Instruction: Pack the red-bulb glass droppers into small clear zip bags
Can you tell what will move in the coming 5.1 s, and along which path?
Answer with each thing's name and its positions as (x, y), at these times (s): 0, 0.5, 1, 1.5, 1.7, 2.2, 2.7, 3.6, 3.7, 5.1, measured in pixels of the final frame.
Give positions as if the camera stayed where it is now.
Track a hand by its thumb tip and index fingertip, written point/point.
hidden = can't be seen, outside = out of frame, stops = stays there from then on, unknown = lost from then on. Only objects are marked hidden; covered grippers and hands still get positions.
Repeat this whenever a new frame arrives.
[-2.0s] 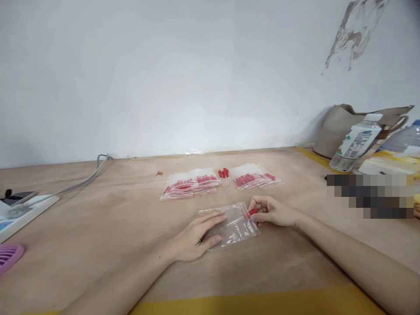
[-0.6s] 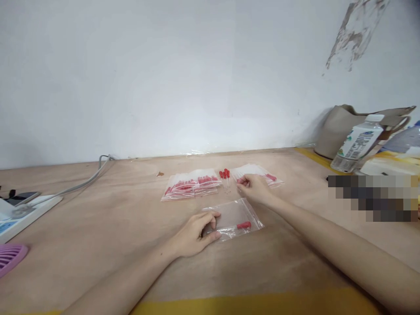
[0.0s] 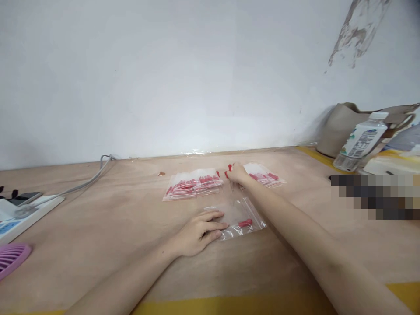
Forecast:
red-bulb glass dropper: (231, 173) (268, 191) (253, 212) (251, 212) (248, 215) (237, 220) stops
red-bulb glass dropper: (231, 178) (231, 178) (231, 178) (231, 178) (231, 178) (231, 178) (231, 178) (259, 179) (265, 183) (248, 210)
left hand: (221, 233)/(231, 226) (220, 232)/(231, 226) (221, 232)/(229, 214) (221, 233)/(230, 216) (222, 233)/(230, 217) (222, 233)/(231, 217) (221, 231)/(231, 221) (220, 225)/(227, 216) stops
right hand: (227, 173)/(229, 167) (263, 186)/(270, 178) (263, 211)/(262, 208) (257, 211)/(256, 210) (255, 212)/(253, 211) (252, 208)/(250, 209) (246, 189)/(248, 191) (254, 178)/(263, 164) (258, 181)/(269, 167) (256, 209)/(257, 207)

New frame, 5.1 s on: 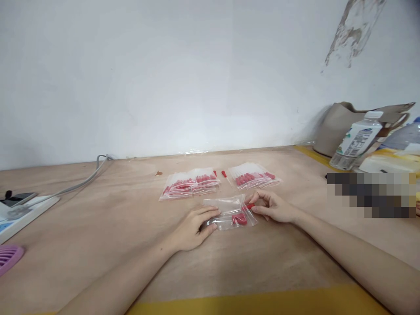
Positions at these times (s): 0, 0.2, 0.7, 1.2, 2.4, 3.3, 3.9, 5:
red-bulb glass dropper: (244, 209) (244, 209) (232, 214) (231, 213) (231, 213) hidden hidden hidden
red-bulb glass dropper: (226, 177) (226, 177) (226, 177) (226, 177) (248, 199) (231, 210) stops
right hand: (253, 208)/(254, 206) (252, 209)/(251, 207) (245, 204)/(249, 216) (231, 178)/(232, 175) (255, 194)/(259, 192) (245, 203)/(244, 201) (241, 201)/(243, 203) (217, 175)/(220, 169)

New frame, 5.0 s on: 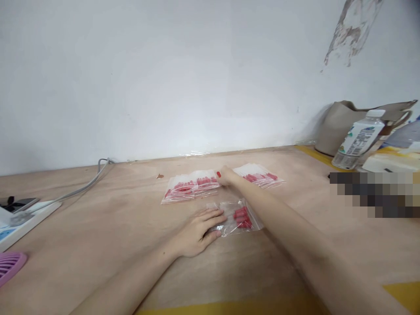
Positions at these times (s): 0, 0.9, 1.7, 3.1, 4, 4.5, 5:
clear zip bag: (234, 217) (234, 217) (233, 216) (235, 216) (234, 176) (231, 180) (215, 182)
red-bulb glass dropper: (220, 178) (258, 192) (243, 206) (231, 208) hidden hidden hidden
stack of filled zip bags: (179, 189) (179, 189) (179, 189) (179, 189) (179, 189) (178, 188) (157, 192)
stack of filled zip bags: (206, 182) (206, 182) (206, 182) (206, 182) (205, 182) (205, 182) (184, 184)
small pile of filled zip bags: (258, 176) (258, 176) (258, 176) (258, 176) (258, 176) (255, 176) (229, 179)
left hand: (220, 233)/(229, 218) (220, 232)/(229, 217) (220, 231)/(229, 215) (219, 232)/(229, 216) (221, 189)/(215, 175) (227, 187)/(222, 177) (202, 193)/(202, 185)
right hand: (219, 177)/(221, 171) (256, 188)/(262, 185) (246, 204)/(246, 200) (245, 208)/(247, 203) (239, 173)/(239, 173) (247, 173)/(252, 171) (217, 181)/(223, 178)

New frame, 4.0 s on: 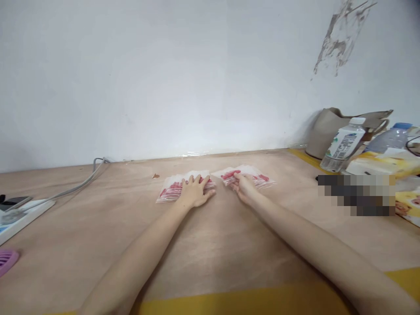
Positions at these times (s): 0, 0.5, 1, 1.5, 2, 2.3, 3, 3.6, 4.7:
clear zip bag: (228, 177) (225, 180) (209, 182) (204, 182) (221, 181) (229, 182) (225, 184) stops
stack of filled zip bags: (173, 189) (173, 188) (152, 191) (125, 196) stops
stack of filled zip bags: (200, 182) (200, 182) (180, 184) (154, 188) stops
small pile of filled zip bags: (253, 177) (247, 177) (222, 179) (191, 182) hidden hidden hidden hidden hidden
left hand: (215, 189)/(210, 175) (221, 187)/(217, 178) (197, 193)/(198, 185) (194, 190)/(196, 179) (205, 195)/(207, 188) (215, 196)/(218, 189) (217, 195)/(218, 194) (216, 195)/(216, 196) (235, 193)/(232, 197)
right hand: (233, 174)/(233, 174) (240, 174)/(245, 172) (212, 182)/(218, 178) (209, 182)/(208, 176) (231, 187)/(225, 182) (243, 194)/(239, 180) (239, 198)/(239, 195) (240, 191)/(239, 194) (239, 192)/(241, 195)

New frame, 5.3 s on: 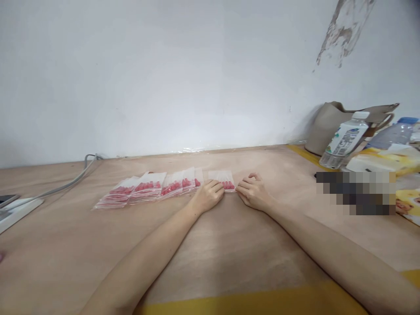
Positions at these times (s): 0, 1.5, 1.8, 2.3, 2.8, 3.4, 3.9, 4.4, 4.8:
clear zip bag: (221, 181) (265, 174) (272, 173) stops
clear zip bag of droppers: (192, 179) (221, 180) (226, 181) stops
left hand: (224, 190)/(222, 194) (224, 189)/(227, 189) (226, 198)/(227, 187) (219, 198)/(222, 192) (236, 190)/(237, 190) (237, 189)/(234, 193) (230, 189)/(229, 192) (218, 192)/(216, 194) (218, 190)/(213, 192)
right hand: (239, 188)/(241, 193) (256, 188)/(255, 177) (241, 192)/(238, 188) (244, 187)/(244, 191) stops

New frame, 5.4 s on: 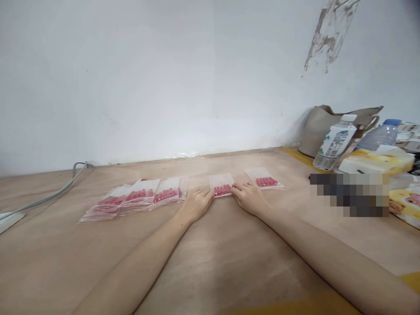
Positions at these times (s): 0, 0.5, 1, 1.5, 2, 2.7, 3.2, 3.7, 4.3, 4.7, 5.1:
clear zip bag of droppers: (222, 186) (252, 177) (253, 179) (254, 179) stops
clear zip bag of droppers: (167, 190) (167, 190) (169, 190) (204, 186) (217, 187) (216, 186) (214, 185) (215, 186) (215, 186) (221, 186) (233, 180)
left hand: (214, 196)/(213, 197) (186, 203)/(187, 193) (172, 197)/(176, 192) (209, 192)/(214, 190) (205, 194)/(203, 188) (210, 198)/(215, 196) (226, 195)/(227, 196) (225, 194)/(225, 198) (201, 198)/(201, 201) (185, 199)/(184, 192) (188, 200)/(184, 193)
right hand: (236, 191)/(232, 192) (265, 182)/(259, 182) (245, 192)/(244, 185) (245, 192)/(243, 186) (236, 192)/(231, 190) (232, 194)/(231, 196) (229, 194)/(229, 196) (230, 194)/(230, 196) (237, 191)/(237, 195) (239, 190)/(233, 187) (249, 185)/(239, 185)

